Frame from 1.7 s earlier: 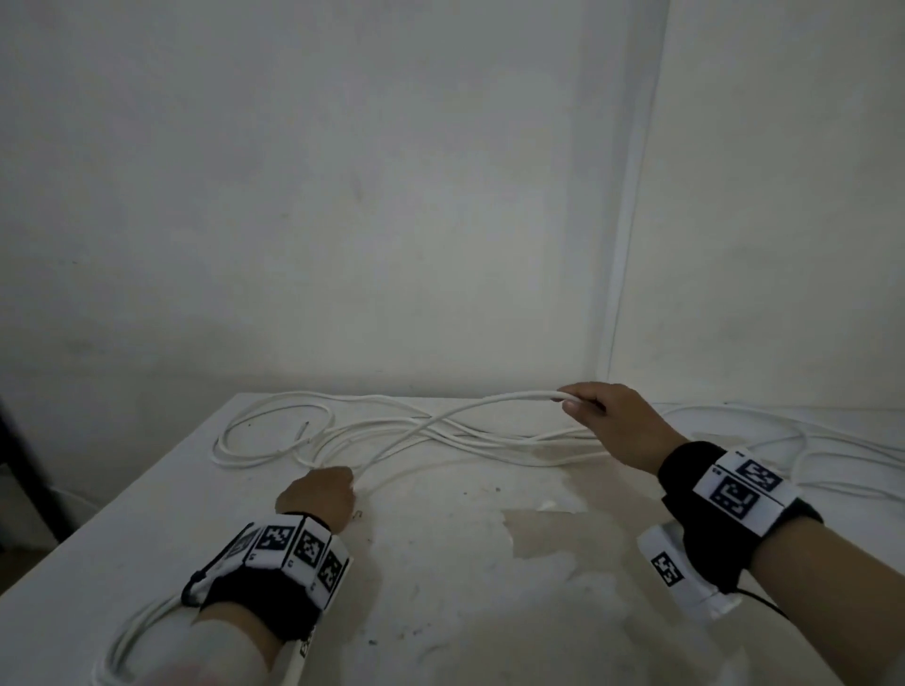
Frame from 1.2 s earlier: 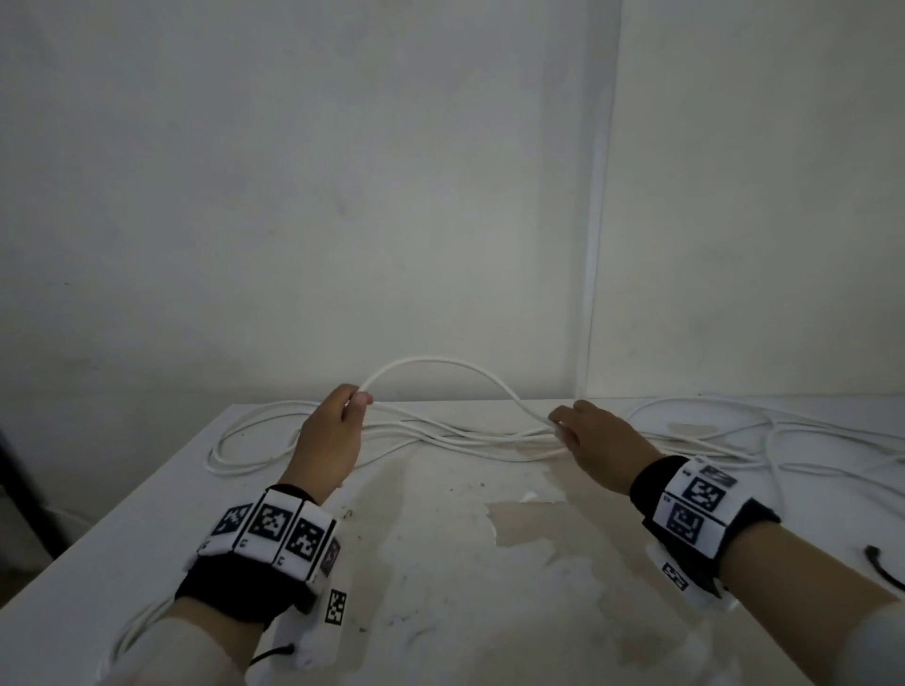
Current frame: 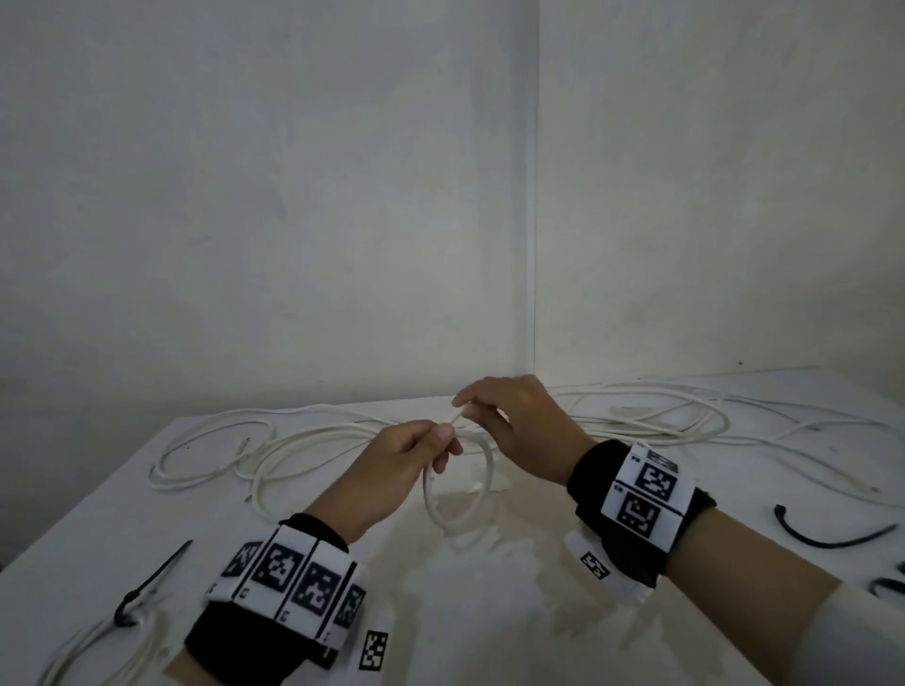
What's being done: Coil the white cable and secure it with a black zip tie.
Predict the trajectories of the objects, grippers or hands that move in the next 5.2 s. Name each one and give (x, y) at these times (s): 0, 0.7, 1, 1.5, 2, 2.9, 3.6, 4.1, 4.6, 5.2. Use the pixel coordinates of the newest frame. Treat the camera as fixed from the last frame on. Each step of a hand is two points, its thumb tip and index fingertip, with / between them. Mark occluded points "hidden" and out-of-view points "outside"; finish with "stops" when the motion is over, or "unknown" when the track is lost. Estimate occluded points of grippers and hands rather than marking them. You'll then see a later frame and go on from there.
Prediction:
white cable: (460, 484) (444, 453) (453, 469) (465, 471) (471, 474) (480, 470) (486, 474) (493, 466) stops
left hand: (446, 415)/(458, 451) (430, 398)/(448, 432) (434, 406)/(448, 445) (440, 412)/(456, 439) (457, 428)/(460, 434) (473, 459)/(451, 464) (465, 439)/(459, 469) (445, 411)/(453, 441) (460, 421)/(485, 469) (464, 423)/(481, 465)
right hand: (461, 400)/(456, 407) (473, 393)/(466, 415) (472, 399)/(460, 421) (476, 407)/(479, 440) (475, 416)/(489, 452) (489, 408)/(501, 439) (503, 418)/(517, 456) (511, 412)/(512, 439) (518, 415)/(516, 439) (503, 414)/(496, 436)

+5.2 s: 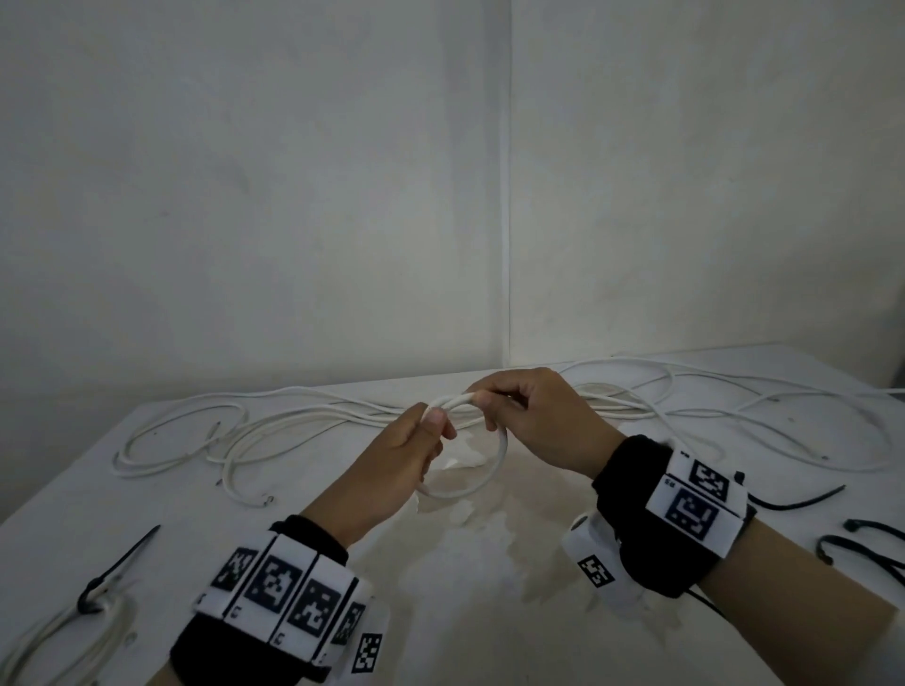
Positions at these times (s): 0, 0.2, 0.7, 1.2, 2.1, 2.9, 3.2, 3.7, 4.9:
white cable: (464, 447) (462, 441) (402, 432) (367, 416) (423, 459) (423, 439) (431, 431) (442, 427) (349, 394)
left hand: (434, 399)/(451, 439) (425, 390)/(447, 440) (370, 385)/(373, 426) (331, 374)/(332, 410) (412, 398)/(405, 439) (393, 375)/(386, 423) (397, 385)/(404, 426) (401, 376)/(396, 419) (289, 356)/(298, 396)
right hand: (473, 389)/(466, 411) (474, 384)/(471, 405) (503, 394)/(494, 398) (482, 426)/(487, 439) (418, 403)/(422, 408) (442, 382)/(432, 418) (449, 372)/(450, 405) (460, 367)/(454, 400) (495, 394)/(470, 385)

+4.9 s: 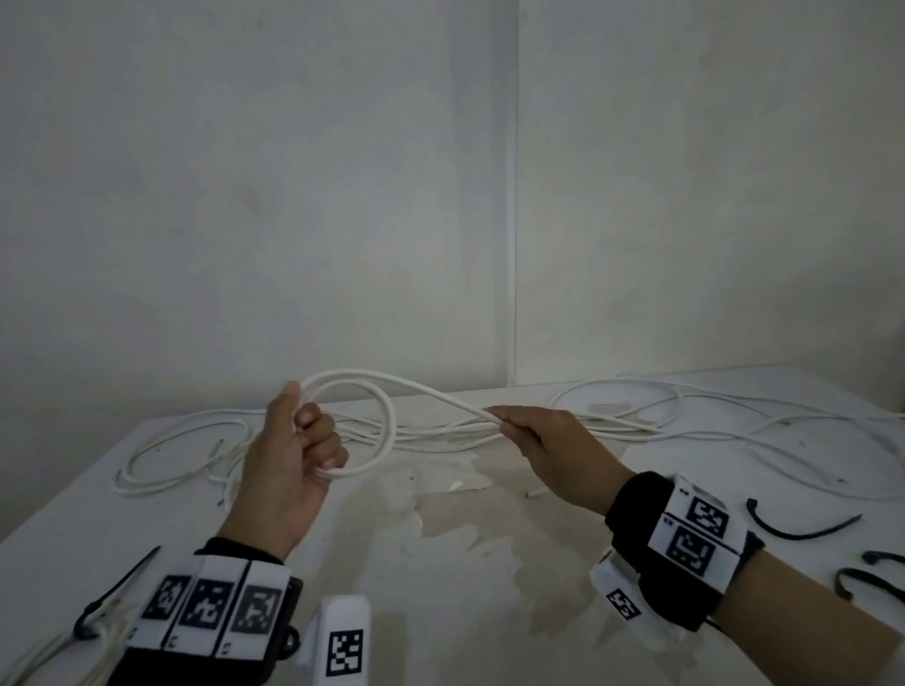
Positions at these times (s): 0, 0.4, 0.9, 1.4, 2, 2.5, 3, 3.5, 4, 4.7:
white cable: (353, 417) (352, 423) (403, 434) (442, 508) (468, 498) (467, 485) (473, 504) (482, 514) (457, 489) (457, 499)
left hand: (295, 378)/(303, 420) (297, 378)/(303, 421) (373, 388)/(381, 430) (441, 426)/(458, 463) (435, 415)/(434, 477) (420, 401)/(429, 470) (457, 428)/(435, 480) (462, 429)/(453, 487) (432, 415)/(425, 470) (425, 423)/(410, 474)
right hand: (501, 417)/(476, 408) (474, 482)/(466, 488) (416, 521)/(418, 518) (420, 474)/(434, 467) (465, 410)/(462, 415) (456, 438)/(478, 455) (462, 430)/(481, 451) (474, 394)/(485, 401) (471, 425)/(457, 459) (472, 419)/(473, 453)

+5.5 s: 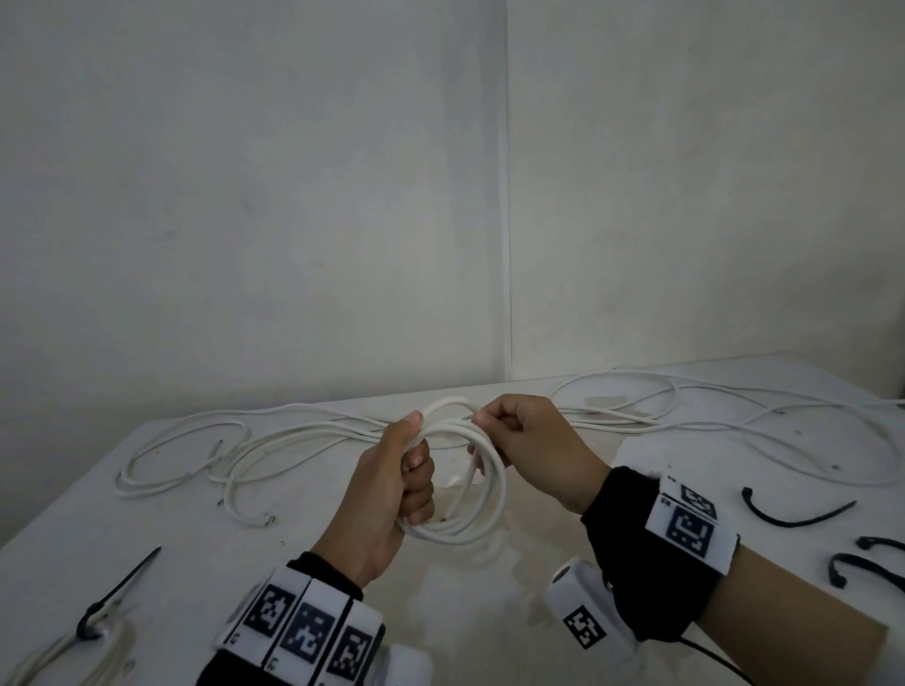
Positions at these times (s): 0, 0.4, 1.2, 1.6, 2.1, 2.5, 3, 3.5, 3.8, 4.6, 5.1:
white cable: (454, 478) (453, 484) (431, 460) (409, 463) (433, 463) (447, 455) (452, 484) (453, 464) (461, 505) (466, 499) (479, 493)
left hand: (416, 413)/(408, 464) (418, 422)/(412, 471) (392, 409)/(388, 456) (371, 405)/(364, 449) (381, 415)/(397, 459) (388, 425)/(420, 464) (429, 428)/(434, 465) (411, 432)/(424, 469) (442, 414)/(434, 476) (437, 417)/(427, 474) (444, 425)/(467, 470)
right hand: (471, 413)/(470, 434) (470, 416)/(458, 438) (444, 489)/(438, 450) (445, 513)/(441, 472) (452, 420)/(439, 421) (468, 400)/(443, 405) (457, 419)/(438, 427) (462, 415)/(442, 413) (443, 442)/(431, 443) (463, 421)/(441, 430) (479, 422)/(461, 436)

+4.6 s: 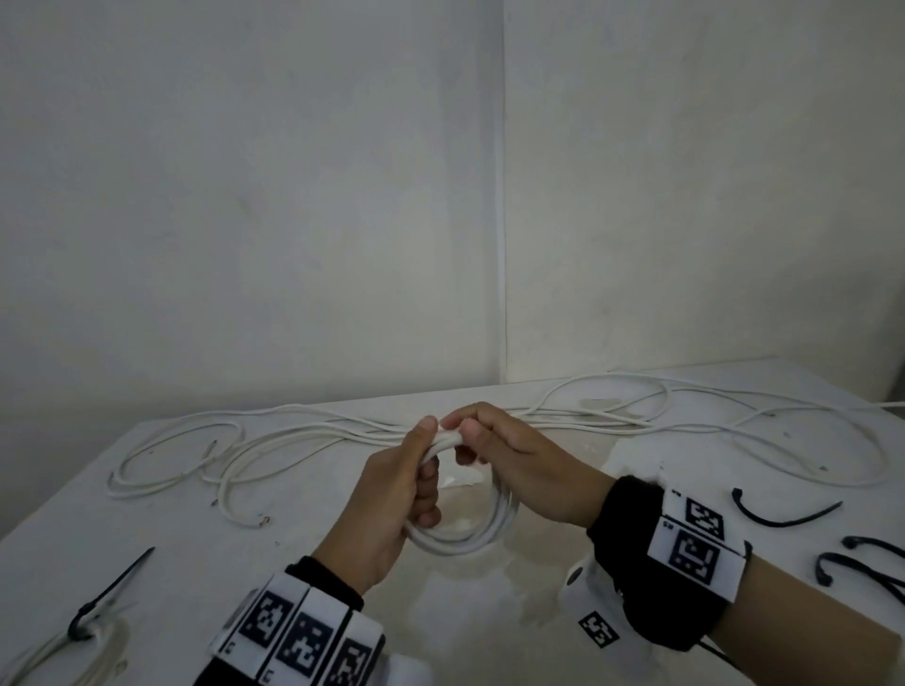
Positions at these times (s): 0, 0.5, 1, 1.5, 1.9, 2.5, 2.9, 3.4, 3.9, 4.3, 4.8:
white cable: (461, 498) (474, 492) (516, 479) (589, 490) (664, 512) (694, 526) (675, 516) (630, 505) (557, 498) (533, 508) (523, 505)
black zip tie: hidden hidden hidden outside outside (892, 545) (865, 508) (805, 500) (661, 483) (579, 466) (581, 458)
left hand: (433, 416)/(423, 473) (440, 424)/(462, 469) (480, 418)/(497, 455) (579, 432)/(587, 478) (648, 455)/(621, 487) (680, 468)/(657, 496) (661, 460)/(640, 489) (618, 450)/(597, 481) (539, 445)/(521, 480) (517, 452)/(520, 482) (503, 448)/(504, 482)
right hand: (459, 420)/(437, 429) (474, 421)/(456, 435) (521, 404)/(503, 423) (590, 417)/(578, 445) (727, 468)/(715, 475) (882, 569)/(887, 579) (833, 512)/(841, 512) (760, 477)/(775, 468) (628, 466)/(639, 460) (552, 456)/(569, 465) (544, 479)/(541, 478)

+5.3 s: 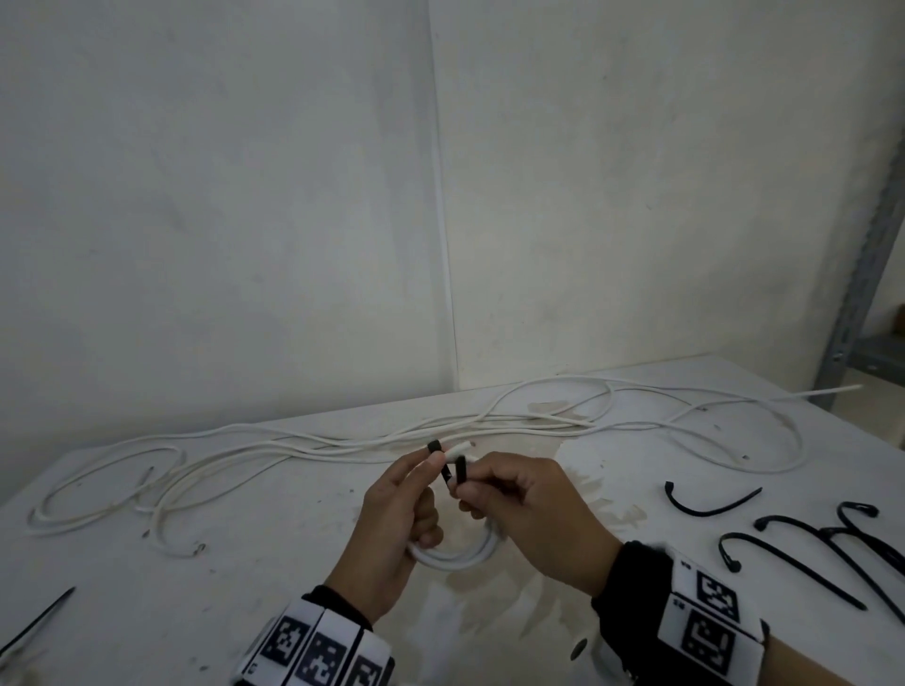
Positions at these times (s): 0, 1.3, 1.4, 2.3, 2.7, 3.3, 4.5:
white cable: (455, 519) (456, 523) (454, 516) (466, 528) (458, 526) (454, 545) (451, 543)
black zip tie: (451, 474) (450, 478) (449, 483) (459, 486) (450, 485) (449, 495) (442, 488)
left hand: (441, 459)/(452, 464) (432, 448)/(439, 482) (427, 444)/(434, 473) (436, 449)/(460, 471) (431, 446)/(451, 468) (434, 450)/(450, 485) (453, 467)/(461, 482)
right hand: (457, 486)/(450, 494) (456, 485)/(457, 508) (458, 490)/(457, 508) (459, 480)/(472, 515) (452, 481)/(464, 513) (443, 460)/(455, 495) (450, 407)/(447, 432)

